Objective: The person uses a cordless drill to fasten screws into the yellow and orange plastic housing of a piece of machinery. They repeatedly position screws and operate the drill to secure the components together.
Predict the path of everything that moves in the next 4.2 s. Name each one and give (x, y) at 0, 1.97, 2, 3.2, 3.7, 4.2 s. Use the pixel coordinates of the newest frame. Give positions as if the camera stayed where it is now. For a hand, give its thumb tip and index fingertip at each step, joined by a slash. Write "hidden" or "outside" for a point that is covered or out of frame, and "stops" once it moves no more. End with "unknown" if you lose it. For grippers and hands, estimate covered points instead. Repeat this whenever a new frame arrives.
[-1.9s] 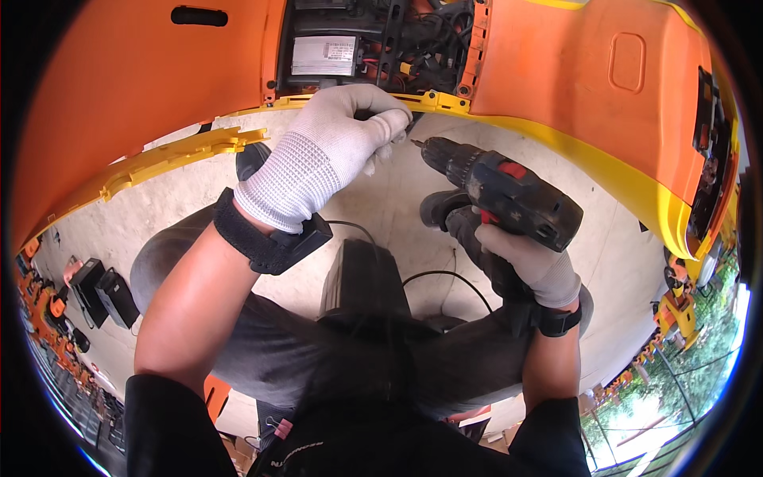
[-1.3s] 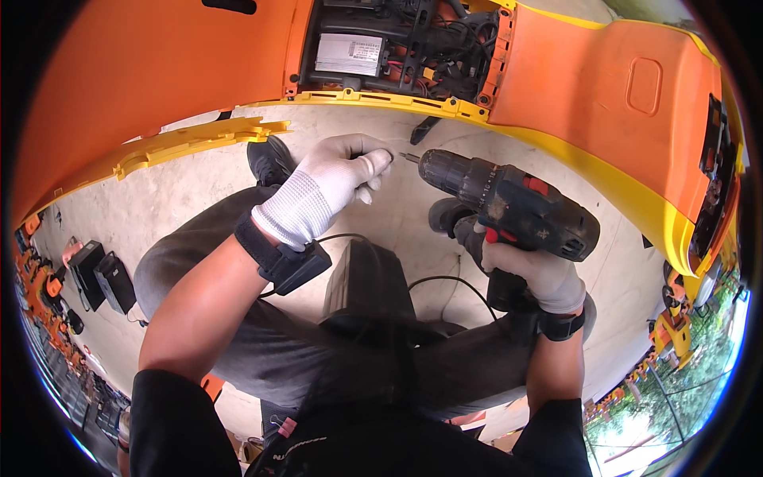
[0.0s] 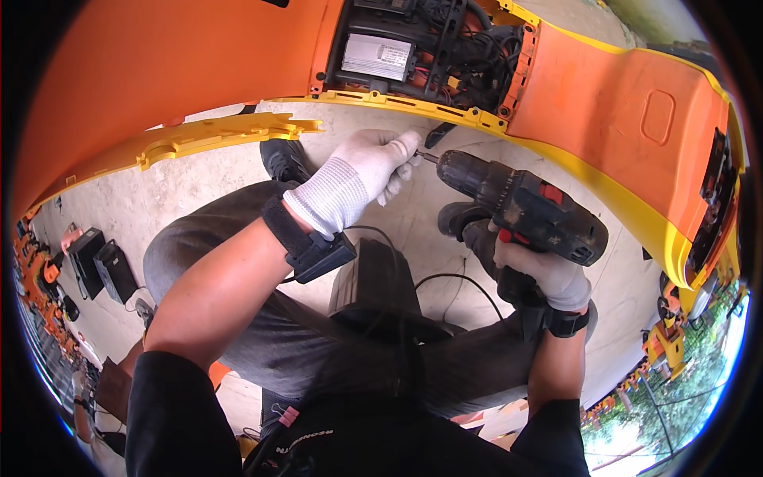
cordless drill: (527, 210) (532, 199) (532, 199) (515, 170) (511, 167) (501, 160)
small black screw: (417, 153) (417, 144) (416, 144) (404, 128) (398, 127) (391, 119)
left hand: (415, 135)/(412, 164) (385, 96)/(414, 138) (384, 96)/(413, 138) (307, 101)/(322, 127) (313, 98)/(315, 122) (314, 96)/(321, 114)
right hand: (504, 252)/(502, 225) (509, 245)/(506, 220) (510, 245)/(506, 220) (493, 221)/(489, 195) (485, 218)/(485, 193) (477, 212)/(475, 185)

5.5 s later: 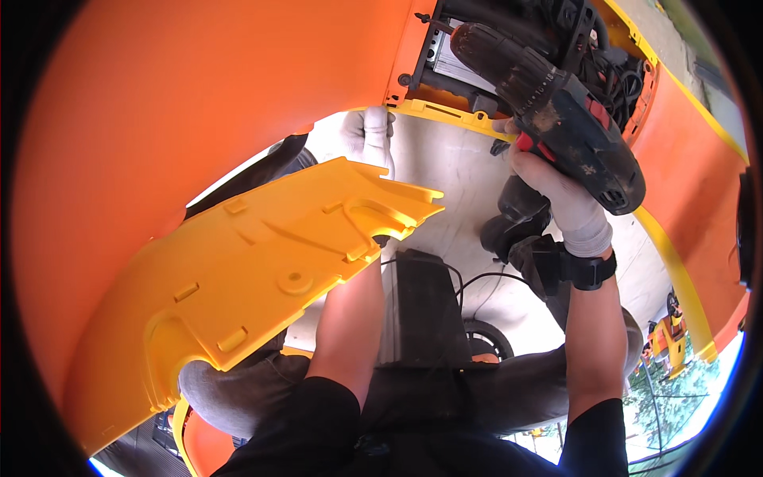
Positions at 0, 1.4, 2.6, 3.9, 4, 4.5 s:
cordless drill: (558, 122) (563, 215) (584, 101) (564, 91) stops
small black screw: (423, 18) (469, 134) hidden hidden hidden hidden
left hand: (372, 99)/(383, 129) (421, 104)/(472, 134) (378, 135)/(383, 115) (349, 70)/(343, 111) (350, 70)/(344, 111) (366, 80)/(357, 125)
right hand: (518, 157)/(518, 133) (553, 256)/(558, 226) unknown

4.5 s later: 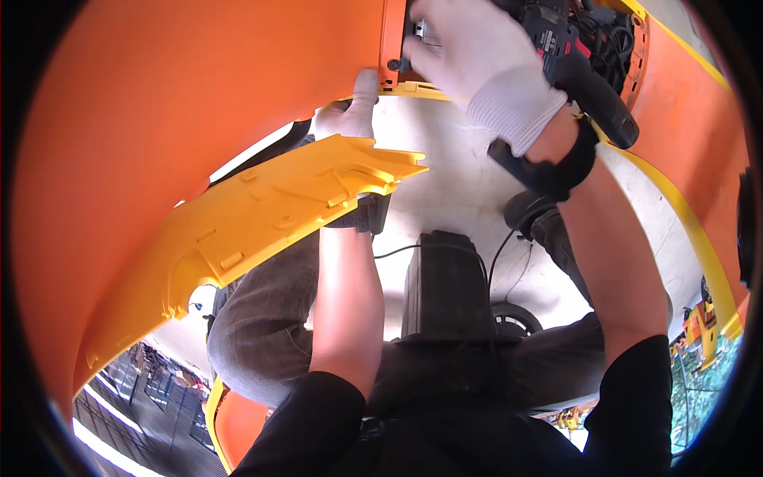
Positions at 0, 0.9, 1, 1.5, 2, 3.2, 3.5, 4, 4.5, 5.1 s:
left hand: (382, 70)/(379, 112) (385, 62)/(369, 83) (386, 63)/(369, 83) (379, 64)/(372, 101) (379, 66)/(370, 88) (380, 62)/(378, 93) (398, 73)/(385, 88) (346, 89)/(360, 89) (355, 69)/(373, 65) (326, 74)/(331, 61)
right hand: (438, 40)/(451, 5) (426, 80)/outside (421, 89)/outside (427, 70)/(451, 1) (425, 78)/(450, 1) (420, 82)/outside (423, 85)/(451, 3) (470, 51)/outside (446, 97)/(457, 46) (433, 103)/(420, 30)

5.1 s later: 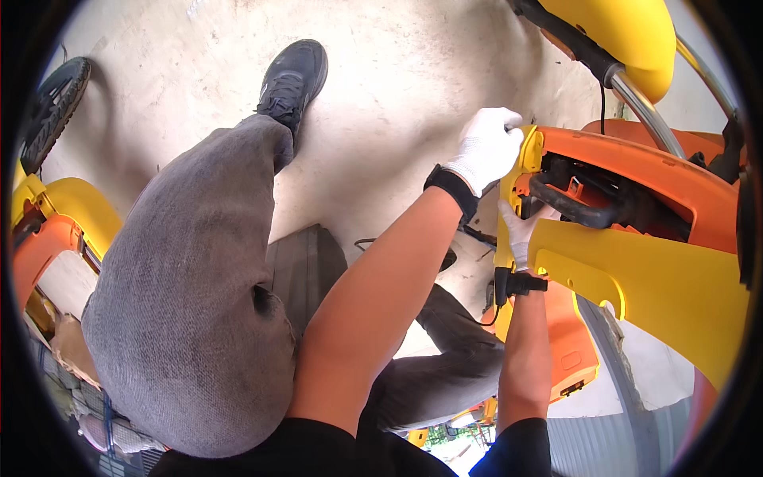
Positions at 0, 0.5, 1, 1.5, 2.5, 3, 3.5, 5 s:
left hand: (516, 131)/(513, 119) (525, 149)/(515, 132) (531, 148)/(531, 129) (549, 164)/(532, 139) (549, 159)/(528, 140) (548, 154)/(528, 138) stops
right hand: (500, 203)/(545, 184) (491, 197)/(542, 190) (496, 200)/(537, 194) (493, 202)/(533, 197) (496, 197)/(532, 195) (495, 199)/(532, 196) (496, 196)/(539, 191) (496, 203)/(541, 188)

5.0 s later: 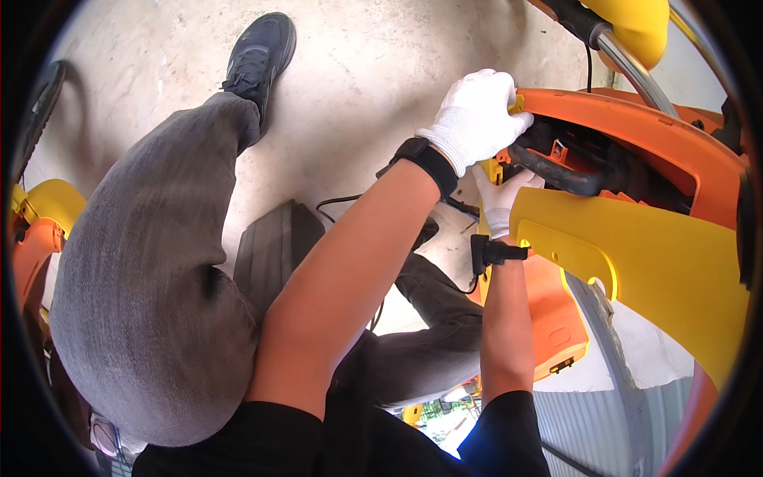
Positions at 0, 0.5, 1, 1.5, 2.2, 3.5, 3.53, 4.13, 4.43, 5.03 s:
cordless drill: hidden (525, 228) (529, 211) (490, 299) (500, 269) (502, 266) (502, 267) (484, 269) (436, 252) (445, 192)
left hand: (524, 116)/(502, 101) (461, 117)/(461, 121) (465, 145)/(461, 154) (461, 144)/(461, 146) (469, 158)/(473, 164) (469, 159)/(465, 169) (469, 160)/(465, 170) (479, 155)/(476, 168) (490, 159)/(481, 171) (502, 121)/(491, 122)
right hand: (477, 169)/(524, 154) (508, 239)/(536, 228) (511, 224)/(534, 218) (454, 311)/(464, 298) (459, 280)/(474, 261) (465, 281)/(475, 261) (465, 281)/(475, 262) (449, 275)/(457, 269) (423, 275)/(452, 254) (418, 213)/(448, 183)

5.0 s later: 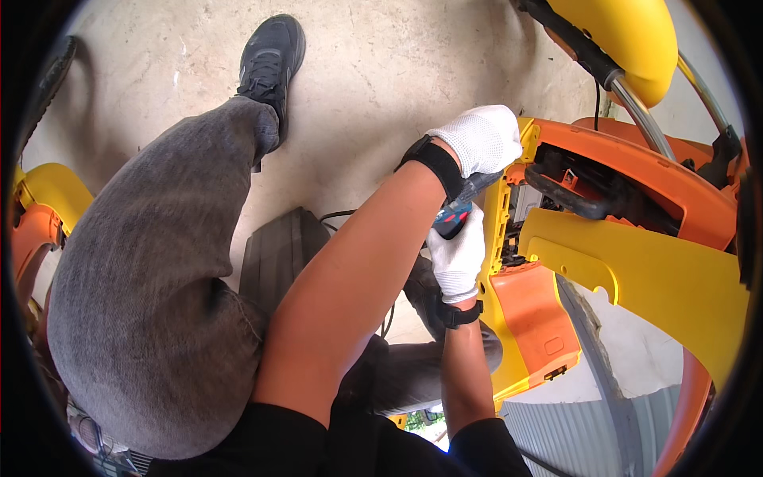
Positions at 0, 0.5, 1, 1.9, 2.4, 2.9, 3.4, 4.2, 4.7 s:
cordless drill: (459, 209) (408, 178) (401, 172) (482, 161) (482, 163) (465, 182) (470, 230) (506, 269) (513, 252)
left hand: (518, 148)/(507, 147) (525, 139)/(518, 138) (524, 137)/(517, 134) (504, 117)/(494, 119) (509, 119)/(495, 119) (504, 115)/(493, 113) (502, 105)/(499, 114) (499, 119)/(499, 126) (494, 133)/(495, 146)
right hand: (433, 227)/(462, 201) (425, 191)/(459, 179) (418, 183)/(454, 172) (420, 177)/(451, 185) (422, 175)/(450, 183) (428, 198)/(457, 185) (438, 251)/(456, 232) (463, 286)/(474, 252) (468, 265)/(480, 237)

